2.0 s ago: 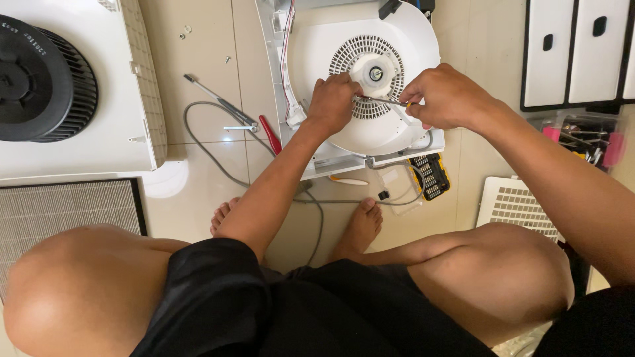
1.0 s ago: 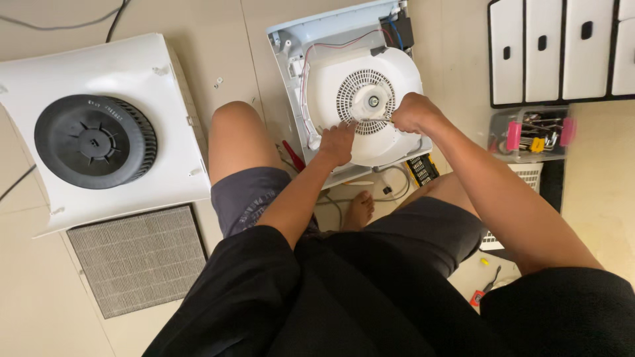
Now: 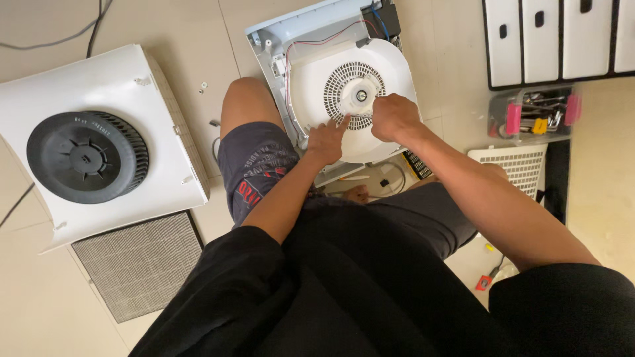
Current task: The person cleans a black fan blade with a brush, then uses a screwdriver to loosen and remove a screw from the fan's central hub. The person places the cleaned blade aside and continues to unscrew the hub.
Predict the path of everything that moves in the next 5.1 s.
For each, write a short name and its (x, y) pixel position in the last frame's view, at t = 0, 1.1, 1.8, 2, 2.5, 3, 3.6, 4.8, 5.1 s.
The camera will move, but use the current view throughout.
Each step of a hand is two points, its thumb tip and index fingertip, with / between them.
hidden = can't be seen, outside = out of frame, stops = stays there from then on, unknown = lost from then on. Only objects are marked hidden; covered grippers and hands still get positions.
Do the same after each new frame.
left hand: (334, 145)/(346, 114) (342, 135)/(340, 133) (341, 137)/(336, 136) (339, 137)/(335, 136) (340, 136)/(337, 134) (341, 137)/(337, 135) (370, 101)/(378, 108) (371, 124)/(376, 129) (373, 121)/(376, 127)
right hand: (384, 124)/(383, 122) (388, 117)/(389, 121) (387, 113)/(393, 117) (385, 110)/(387, 115) (384, 110)/(389, 114) (383, 121)/(384, 123) (376, 119)/(379, 120) (381, 140)/(383, 137) (379, 139)/(377, 127)

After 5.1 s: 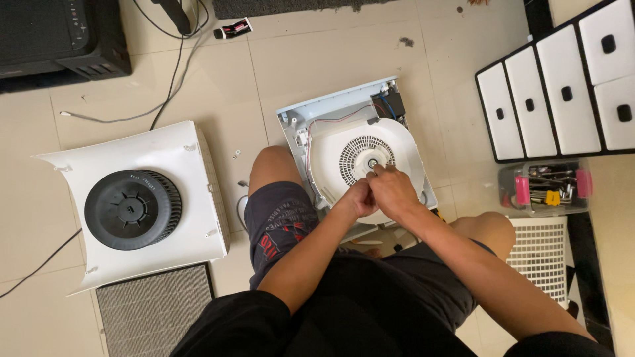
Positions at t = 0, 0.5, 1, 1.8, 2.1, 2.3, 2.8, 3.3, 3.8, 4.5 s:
yellow and black screwdriver: hidden hidden (406, 188) (398, 167) (407, 176) (409, 181) (395, 187) (391, 185) (391, 171) (387, 171)
left hand: (377, 178)/(380, 183) (379, 203)/(387, 186) (389, 191)/(405, 182) (399, 171)/(395, 166) (388, 182)/(399, 171) (386, 187)/(398, 180) (390, 186)/(386, 186) (378, 191)/(385, 190) (365, 181)/(368, 167) (370, 178)/(369, 174)
right hand: (378, 190)/(376, 180) (384, 200)/(382, 179) outside (392, 167)/(411, 169) (399, 177)/(403, 173) (400, 182)/(411, 181) (393, 186)/(407, 189) (397, 189)/(404, 193) (397, 175)/(411, 174) (391, 177)/(396, 167)

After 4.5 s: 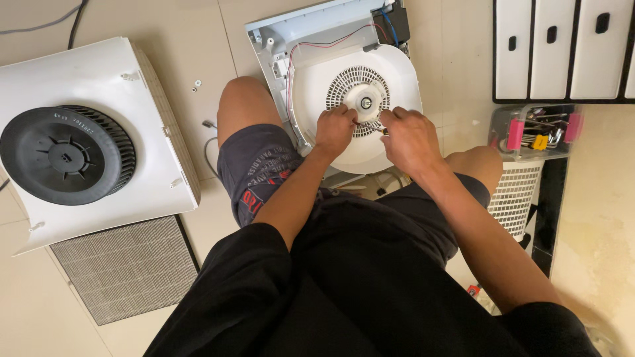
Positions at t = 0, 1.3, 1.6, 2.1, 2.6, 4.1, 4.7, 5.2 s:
yellow and black screwdriver: (379, 128) (369, 126) (371, 125) (400, 141) (386, 141) (453, 124) (470, 105) (453, 76)
left hand: (353, 126)/(353, 122) (353, 129)/(349, 126) (353, 130)/(349, 126) (352, 130)/(348, 124) (311, 93)/(308, 91) (327, 113)/(324, 104) (409, 99)/(407, 86) (404, 88)/(407, 81)
right hand: (383, 136)/(390, 124) (387, 133)/(382, 131) (386, 129)/(387, 128) (406, 145)/(408, 140) (400, 150)/(398, 145) (473, 134)/(466, 126) (481, 112)/(477, 108) (468, 75)/(465, 73)

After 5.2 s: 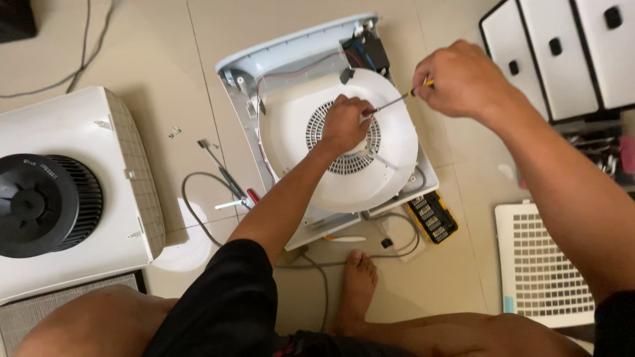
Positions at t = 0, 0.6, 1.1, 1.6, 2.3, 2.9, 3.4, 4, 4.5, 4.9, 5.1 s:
yellow and black screwdriver: (407, 95) (400, 93) (399, 94) (395, 101) (396, 109) (400, 110) (395, 104) (391, 107) (393, 104) (385, 107) (381, 103)
left hand: (368, 121)/(370, 113) (364, 124)/(365, 109) (365, 122)/(366, 111) (363, 125)/(367, 107) (365, 131)/(368, 107) (363, 132)/(367, 119) (362, 130)/(367, 115) stops
right hand: (423, 91)/(421, 90) (411, 87)/(415, 87) (410, 88)/(414, 89) (408, 96)/(425, 99) (403, 104)/(422, 105) (419, 112)/(424, 113) (396, 100)/(423, 109) (402, 111)/(419, 110) (412, 105)/(426, 104) (394, 101)/(408, 107) (398, 101)/(403, 97)

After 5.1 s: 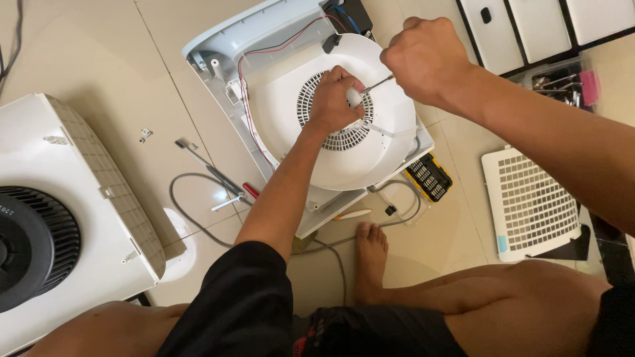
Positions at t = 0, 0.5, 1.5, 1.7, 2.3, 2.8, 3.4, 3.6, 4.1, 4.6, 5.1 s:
yellow and black screwdriver: (387, 79) (392, 74) (388, 77) (388, 74) (382, 71) (381, 65) (382, 54) (382, 58) (409, 10) (296, 64) (240, 84)
left hand: (358, 109)/(358, 94) (358, 107)/(358, 91) (354, 105)/(355, 88) (355, 106)/(355, 89) (355, 104)/(354, 86) (354, 97)/(352, 84) (353, 82)/(347, 76) (354, 80)/(349, 76) (336, 62)/(329, 57) (110, 121)/(107, 116) (140, 138)/(141, 129)
right hand: (405, 75)/(409, 70) (401, 85)/(417, 69) (396, 76)/(417, 68) (404, 71)/(404, 67) (385, 68)/(408, 56) (387, 60)/(393, 36) (391, 48)/(396, 37) (393, 52)/(401, 43) (415, 14)/(427, 2) (312, 57)/(311, 45) (264, 78)/(258, 75)

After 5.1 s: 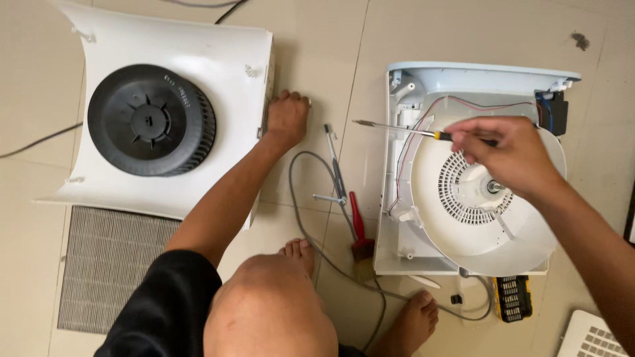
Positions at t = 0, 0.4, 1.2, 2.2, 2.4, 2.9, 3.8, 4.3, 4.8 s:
yellow and black screwdriver: (433, 134) (616, 176) (601, 171) (591, 158) (579, 157) (567, 161) (576, 162) (584, 156) (552, 161)
left hand: (298, 117)/(303, 110) (358, 117)/(361, 110) (507, 181)/(524, 156) (513, 177)/(533, 150) (514, 176)/(532, 148) (533, 166)/(554, 155) (527, 159)/(552, 158) (538, 162)/(537, 156) (524, 165)/(530, 160)
right hand: (462, 143)/(454, 136) outside (619, 177)/(613, 171) (609, 154)/(630, 163) (601, 157)/(621, 160) (578, 170)/(593, 168) (601, 170)/(614, 168) (592, 164)/(599, 160) (564, 161)/(573, 157)

